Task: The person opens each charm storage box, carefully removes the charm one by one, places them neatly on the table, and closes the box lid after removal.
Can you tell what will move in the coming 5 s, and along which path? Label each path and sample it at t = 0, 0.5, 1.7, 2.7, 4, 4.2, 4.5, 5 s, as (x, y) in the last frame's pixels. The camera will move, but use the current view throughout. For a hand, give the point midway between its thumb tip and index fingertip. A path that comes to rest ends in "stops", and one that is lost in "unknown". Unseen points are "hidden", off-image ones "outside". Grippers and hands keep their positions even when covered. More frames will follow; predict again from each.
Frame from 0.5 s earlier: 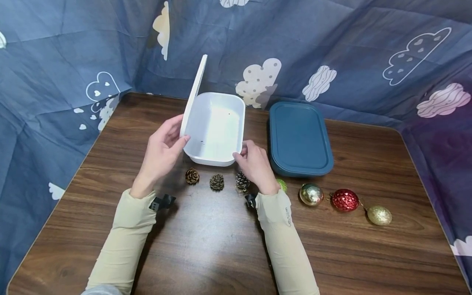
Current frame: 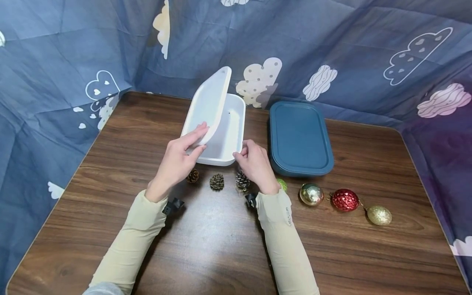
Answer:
white plastic box lid: (207, 109) (211, 117) (214, 126) stops
left hand: (215, 138) (224, 146) (232, 158) (191, 138) stops

